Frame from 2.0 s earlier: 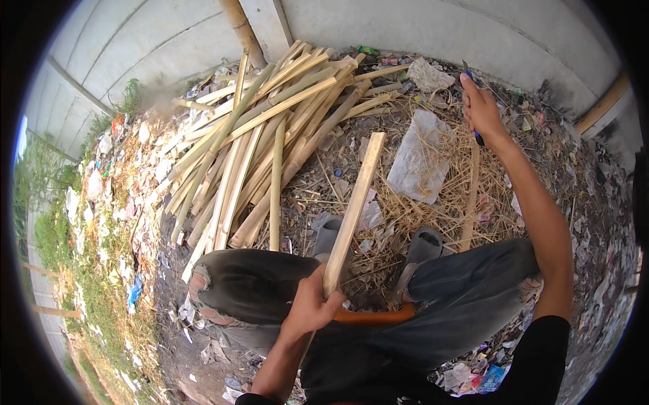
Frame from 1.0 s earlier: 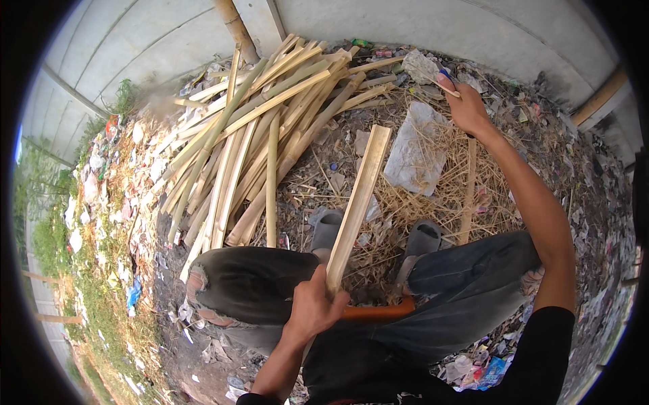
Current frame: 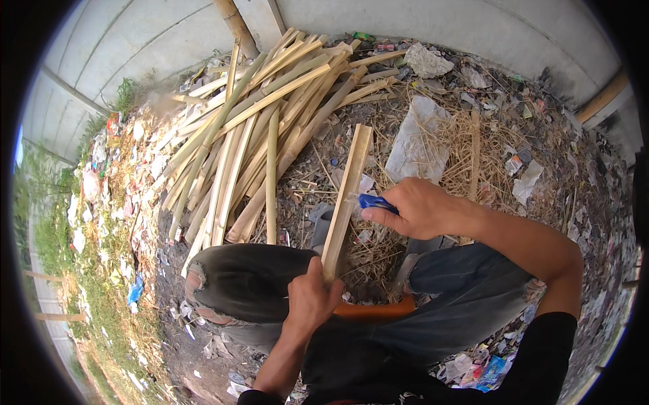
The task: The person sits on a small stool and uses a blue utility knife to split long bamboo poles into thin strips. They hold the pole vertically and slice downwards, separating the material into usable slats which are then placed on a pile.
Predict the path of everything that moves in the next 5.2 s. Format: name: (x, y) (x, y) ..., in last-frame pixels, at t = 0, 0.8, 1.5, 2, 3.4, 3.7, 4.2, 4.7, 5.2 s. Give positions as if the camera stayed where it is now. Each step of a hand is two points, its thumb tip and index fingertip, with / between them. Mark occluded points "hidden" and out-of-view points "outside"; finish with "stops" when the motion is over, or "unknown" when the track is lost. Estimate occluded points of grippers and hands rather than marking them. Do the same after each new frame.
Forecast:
split bamboo slat: (344, 211) (342, 211) (334, 200) (342, 209) (337, 205) (339, 210) (343, 213) (341, 208) (340, 198)
blue utility knife: (376, 204) (358, 248) (356, 235) (397, 153) (352, 248) (368, 203) (417, 117) (361, 188) (344, 266)
left hand: (337, 278)/(321, 273) (333, 289)/(337, 274) (332, 275)/(328, 264) (334, 286)/(334, 268) (331, 282)/(331, 271) (332, 286)/(333, 276) (331, 294)/(335, 285) (349, 271)/(339, 257) (341, 272)/(336, 264)
right hand: (366, 216)/(398, 216) (353, 258)/(387, 248) (352, 250)/(382, 230) (383, 165)/(416, 179) (346, 263)/(383, 247) (360, 218)/(395, 214) (401, 124)/(424, 151) (344, 212)/(374, 209) (342, 279)/(372, 260)

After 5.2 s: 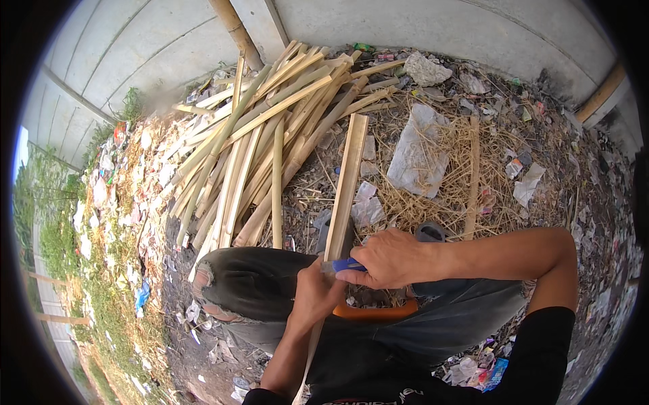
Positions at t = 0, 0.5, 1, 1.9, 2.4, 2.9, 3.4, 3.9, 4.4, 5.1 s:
split bamboo slat: (343, 202) (357, 219) (354, 211) (356, 185) (367, 191) (370, 209) (360, 200) (346, 187) (348, 203) (355, 260)
blue utility knife: (347, 266) (388, 150) (423, 106) (370, 208) (376, 208) (464, 84) (388, 147) (360, 235) (371, 181) (398, 223)
left hand: (344, 273)/(339, 266) (355, 274)/(347, 275) (356, 269)/(349, 270) (347, 253)/(343, 265) (348, 261)/(341, 271) (344, 287)/(337, 296) (352, 269)/(346, 272) (350, 246)/(338, 235) (350, 253)/(340, 245) (343, 287)/(342, 250)
right hand: (344, 279)/(374, 262) (378, 153)/(415, 168) (417, 111)/(439, 139) (363, 216)/(393, 220) (368, 218)/(403, 213) (456, 83)/(474, 112) (362, 167)/(384, 178) (355, 244)/(385, 238) (363, 189)/(396, 198) (402, 253)/(401, 227)

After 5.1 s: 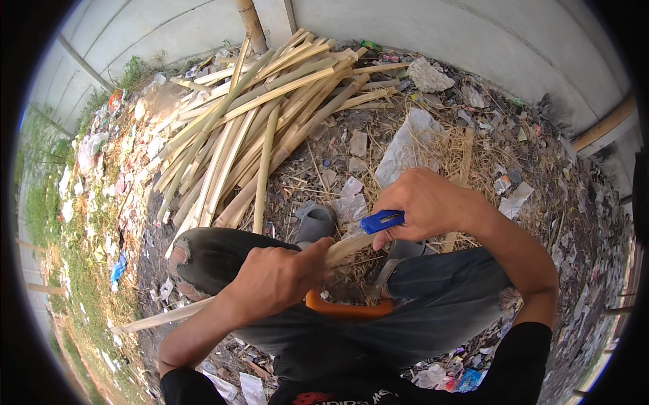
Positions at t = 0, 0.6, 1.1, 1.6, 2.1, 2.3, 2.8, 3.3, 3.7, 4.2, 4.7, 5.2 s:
split bamboo slat: (335, 253) (310, 101) (299, 143) (310, 154) (253, 123) (264, 145) (291, 150) (292, 155) (253, 139) (198, 107) (258, 126) (303, 142)
blue utility knife: (382, 221) (399, 167) (365, 185) (345, 179) (341, 239) (342, 182) (323, 166) (326, 186) (315, 242) (339, 192) (362, 143) (345, 168)
left hand: (320, 279)/(322, 241) outside (271, 26)/(293, 35) (297, 29)/(314, 44) outside outside/(239, 6) (272, 8)/(288, 22) (280, 18)/(297, 31) outside/(243, 6) (139, 25)/(153, 22) (209, 22)/(227, 25) (278, 18)/(297, 25)
right hand: (383, 251)/(385, 225) (362, 194)/(378, 181) (353, 197)/(363, 179) (336, 186)/(361, 178) (337, 243)/(356, 235) (327, 192)/(352, 184) (311, 175)/(340, 171) (315, 195)/(345, 194) (311, 249)/(337, 241) (359, 299)/(374, 285) (338, 156)/(347, 147) (315, 185)/(338, 188)

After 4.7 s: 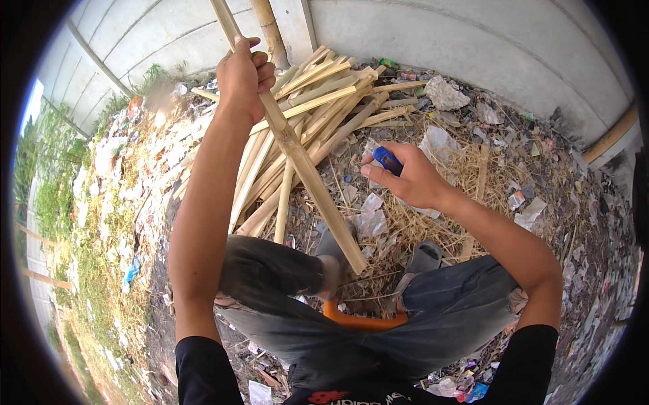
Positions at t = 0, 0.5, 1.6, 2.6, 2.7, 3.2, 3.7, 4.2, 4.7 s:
split bamboo slat: (288, 142) (333, 159) (312, 163) (315, 166) (310, 161) (250, 146) (329, 168) (300, 157) (274, 148)
blue utility knife: (387, 161) (373, 184) (357, 215) (350, 230) (349, 248) (369, 203) (353, 182) (345, 260) (374, 181)
left hand: (243, 38)/(259, 42) (312, 39)/(329, 47) (268, 41)/(284, 68) (286, 27)/(297, 57) (278, 21)/(290, 51) (194, 34)/(209, 55) (301, 40)/(315, 67) (266, 19)/(280, 44) (229, 28)/(243, 47)
right hand: (365, 173)/(372, 165) (346, 199)/(365, 202) (345, 222)/(362, 217) (339, 237)/(362, 229) (339, 253)/(363, 242) (358, 215)/(378, 209) (339, 189)/(361, 188) (342, 270)/(361, 257) (381, 194)/(391, 182)

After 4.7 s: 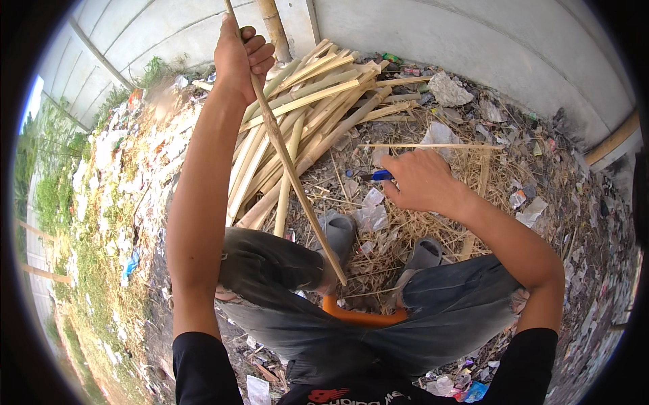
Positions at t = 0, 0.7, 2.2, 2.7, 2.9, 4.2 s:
split bamboo slat: (278, 140) (333, 159) (313, 150) (332, 162) (292, 142) (316, 161)
blue utility knife: (379, 176) (362, 183) (388, 158) (364, 183) (349, 285) (340, 224)
left hand: (234, 17)/(248, 37) (313, 24)/(322, 54) (293, 30)/(299, 54) (334, 33)/(340, 63) (268, 6)/(278, 30) (319, 20)/(326, 52)
right hand: (386, 189)/(396, 178) (348, 193)/(370, 189) (373, 163)/(390, 167) (351, 197)/(374, 199) (344, 289)/(368, 273) (331, 227)/(358, 220)

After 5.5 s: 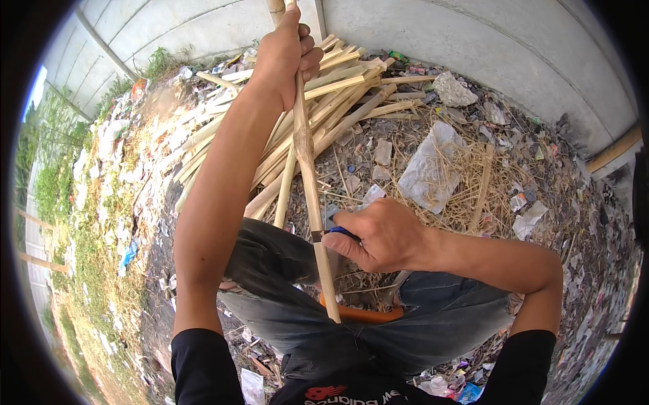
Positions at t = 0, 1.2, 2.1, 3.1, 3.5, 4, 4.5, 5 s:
split bamboo slat: (304, 154) (306, 148) (273, 139) (337, 161) (322, 158) (331, 157) (321, 153) (317, 147)
blue utility knife: (342, 233) (389, 151) (359, 257) (357, 181) (348, 189) (344, 206) (333, 212) (338, 222)
left hand: (297, 8)/(304, 34) (299, 14)/(306, 38) (233, 10)/(246, 24) (322, 18)/(336, 50) (310, 6)/(323, 43) outside/(334, 38) outside/(319, 31) outside/(300, 23)
right hand: (327, 245)/(353, 238) (381, 164)/(391, 158) (358, 276)/(364, 253) (339, 186)/(364, 188) (334, 201)/(362, 198) (333, 220)/(358, 214) (325, 216)/(351, 209) (330, 226)/(356, 219)

